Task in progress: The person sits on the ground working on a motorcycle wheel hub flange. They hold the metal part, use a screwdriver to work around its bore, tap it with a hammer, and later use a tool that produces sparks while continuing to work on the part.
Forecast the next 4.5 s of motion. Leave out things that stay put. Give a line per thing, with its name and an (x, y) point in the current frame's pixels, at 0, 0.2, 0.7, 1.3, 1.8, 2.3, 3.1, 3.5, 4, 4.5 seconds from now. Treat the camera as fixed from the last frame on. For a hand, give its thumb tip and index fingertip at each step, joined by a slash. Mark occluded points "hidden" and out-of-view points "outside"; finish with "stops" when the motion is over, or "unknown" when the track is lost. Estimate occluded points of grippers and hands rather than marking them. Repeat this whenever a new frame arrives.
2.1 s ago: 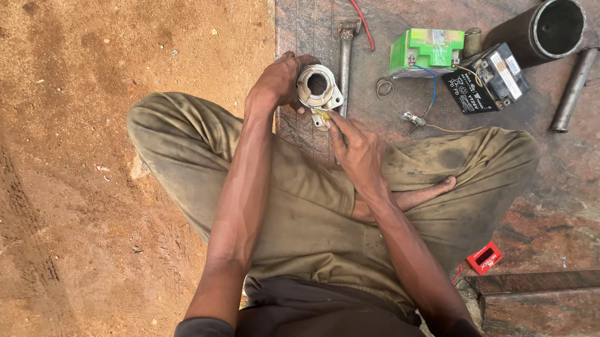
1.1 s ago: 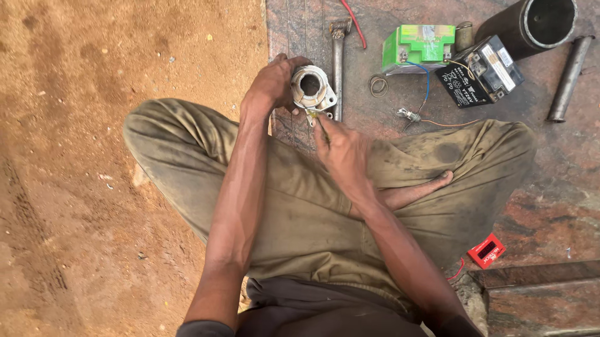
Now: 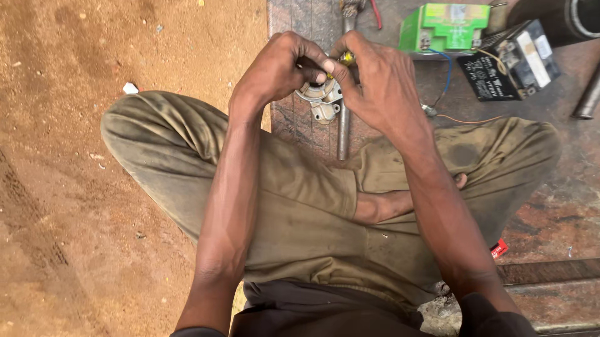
yellow screwdriver: (341, 62) (339, 65) (335, 62) (329, 62) (324, 59) (328, 61) (327, 60) (324, 62) (278, 15) (273, 29)
metal-handled hammer: (344, 117) (344, 117) (344, 117) (344, 117) (366, 74) (389, 110) (374, 99) (378, 96) (389, 88) (361, 74)
left hand: (322, 78)/(329, 64) (319, 81)/(326, 68) (318, 82)/(318, 70) (328, 85)/(332, 71) (325, 80)/(329, 71) (328, 79)/(330, 70) (327, 81)/(328, 72) (326, 82)/(328, 73) (298, 40)/(297, 28) (294, 55)/(287, 42)
right hand: (331, 65)/(340, 50) (328, 66)/(336, 52) (320, 65)/(334, 50) (356, 93)/(389, 61) (360, 116)/(363, 101) (396, 164)/(393, 158) (387, 150)/(386, 143) (385, 148)/(384, 141) (391, 144)/(383, 148) (359, 116)/(361, 124)

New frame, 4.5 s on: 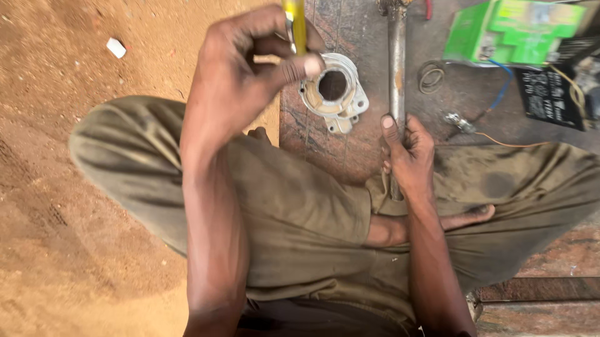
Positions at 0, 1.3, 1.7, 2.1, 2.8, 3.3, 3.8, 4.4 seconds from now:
silver metal hub flange: (334, 90) (334, 90) (330, 108) (337, 121) (345, 123) (345, 123) (345, 123) (337, 109)
yellow screwdriver: (296, 26) (329, 78) (329, 57) (353, 85) outside (347, 16) (365, 85) (343, 68)
metal-handled hammer: (397, 80) (384, 78) (399, 74) (399, 74) (399, 74) (399, 74) (399, 74) (380, 28)
left hand: (321, 64)/(314, 45) (311, 107)/(333, 73) (329, 99)/(340, 65) (356, 111)/(362, 77) (320, 24)/outside (323, 29)/outside (350, 79)/(362, 61) (308, 133)/(337, 65)
right hand: (385, 122)/(385, 129) (373, 137)/(397, 119) (317, 145)/(359, 87) (334, 138)/(364, 88) (362, 119)/(410, 88) (365, 85)/(384, 62) (385, 93)/(392, 74) (381, 82)/(391, 61)

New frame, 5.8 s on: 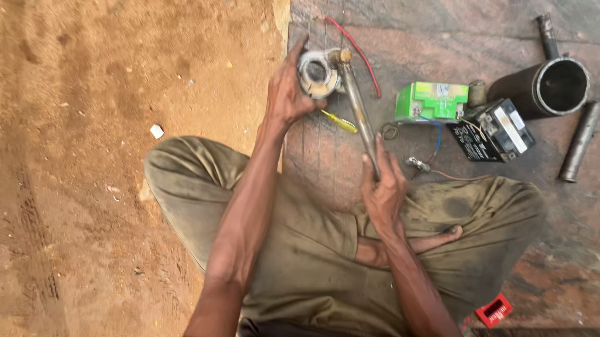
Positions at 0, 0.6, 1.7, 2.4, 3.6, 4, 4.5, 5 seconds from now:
silver metal hub flange: (318, 75) (303, 65) (315, 77) (312, 75) (307, 78) (304, 78) (306, 82) (311, 80)
metal-handled hammer: (359, 110) (388, 122) (348, 117) (423, 108) (387, 100) (363, 104) (363, 105) (393, 103)
left hand: (326, 104)/(304, 34) (314, 91)/(285, 37) (304, 110)/(308, 45) (304, 111)/(304, 46) (303, 113)/(294, 49) (299, 112)/(297, 48) (304, 114)/(289, 45) (305, 115)/(302, 52)
right hand: (368, 162)/(381, 138) (367, 164)/(381, 155) (345, 150)/(342, 139) (388, 122)/(375, 137) (372, 115)/(373, 108) (349, 124)/(354, 106) (349, 128)/(358, 109) (360, 123)/(373, 107)

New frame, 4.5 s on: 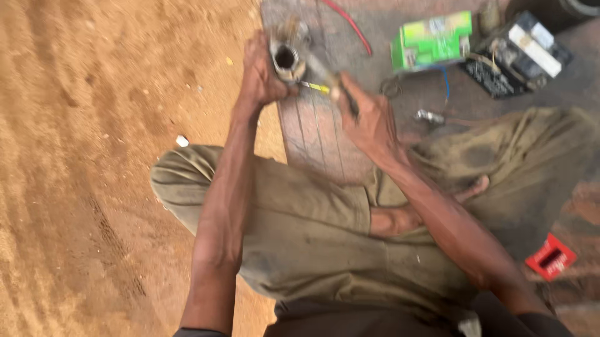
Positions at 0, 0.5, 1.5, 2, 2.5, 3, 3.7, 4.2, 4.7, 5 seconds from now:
silver metal hub flange: (288, 58) (292, 55) (279, 51) (285, 48) stops
metal-handled hammer: (322, 71) (343, 60) (324, 66) (307, 55) (306, 64) (312, 57) (325, 28) (322, 37) (319, 32) (312, 50)
left hand: (299, 91)/(263, 24) (299, 93)/(278, 28) (296, 83)/(264, 27) (299, 86)/(265, 28) (301, 79)/(264, 23) stops
right hand: (340, 96)/(346, 72) (347, 87)/(358, 66) (335, 87)/(340, 65) (319, 81)/(323, 49) (319, 91)/(323, 62) (323, 80)/(328, 54) (343, 64)/(349, 30) (339, 69)/(346, 40) (336, 67)/(340, 35) (324, 73)/(328, 47)

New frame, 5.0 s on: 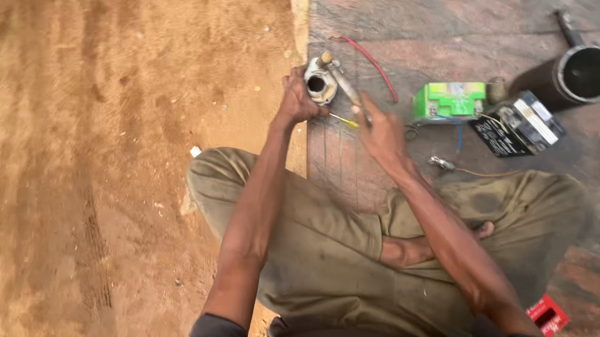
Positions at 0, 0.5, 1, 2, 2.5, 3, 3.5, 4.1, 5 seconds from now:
silver metal hub flange: (320, 82) (322, 82) (322, 81) (325, 80) (328, 79) (325, 85) (323, 93) (291, 91) (298, 104)
metal-handled hammer: (348, 91) (388, 91) (353, 103) (383, 83) (351, 106) (391, 125) (394, 128) (381, 127) (349, 112)
left hand: (327, 114)/(307, 63) (325, 115)/(305, 68) (328, 110)/(311, 63) (331, 112)/(309, 67) (337, 109)/(320, 60) (342, 107)/(295, 45) (328, 122)/(320, 69) (301, 116)/(270, 74) (300, 124)/(282, 90)
right hand: (356, 111)/(362, 91) (389, 123)/(399, 96) (365, 132)/(371, 106) (382, 119)/(397, 92) (357, 124)/(365, 101) (390, 138)/(392, 124) (392, 140)/(393, 126) (378, 140)/(384, 124) (355, 130)/(362, 109)

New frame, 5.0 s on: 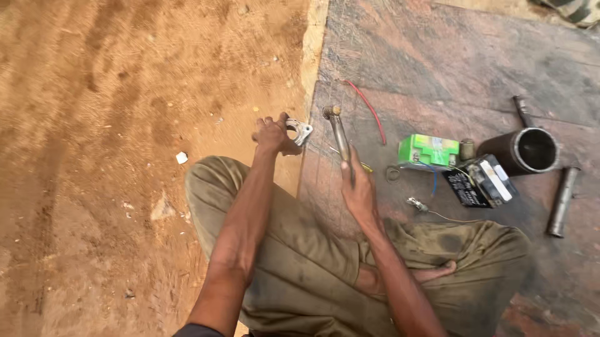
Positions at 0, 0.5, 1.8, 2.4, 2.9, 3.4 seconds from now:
silver metal hub flange: (297, 132) (278, 118) (294, 138) (295, 125) (310, 143) (317, 148)
yellow screwdriver: (337, 153) (337, 153) (337, 153) (337, 153) (337, 153) (346, 166)
metal-handled hammer: (343, 148) (361, 161) (329, 159) (365, 155) (367, 155) (373, 165)
left hand: (295, 150)/(285, 117) (295, 111)/(253, 99) (288, 100)/(271, 101) (291, 93)/(282, 100) (319, 123)/(306, 119) (335, 127)/(323, 123)
right hand: (346, 165)/(355, 147) (359, 175)/(367, 158) (332, 181)/(340, 154) (364, 178)/(376, 162) (369, 180)/(375, 160) (351, 179)/(350, 165)

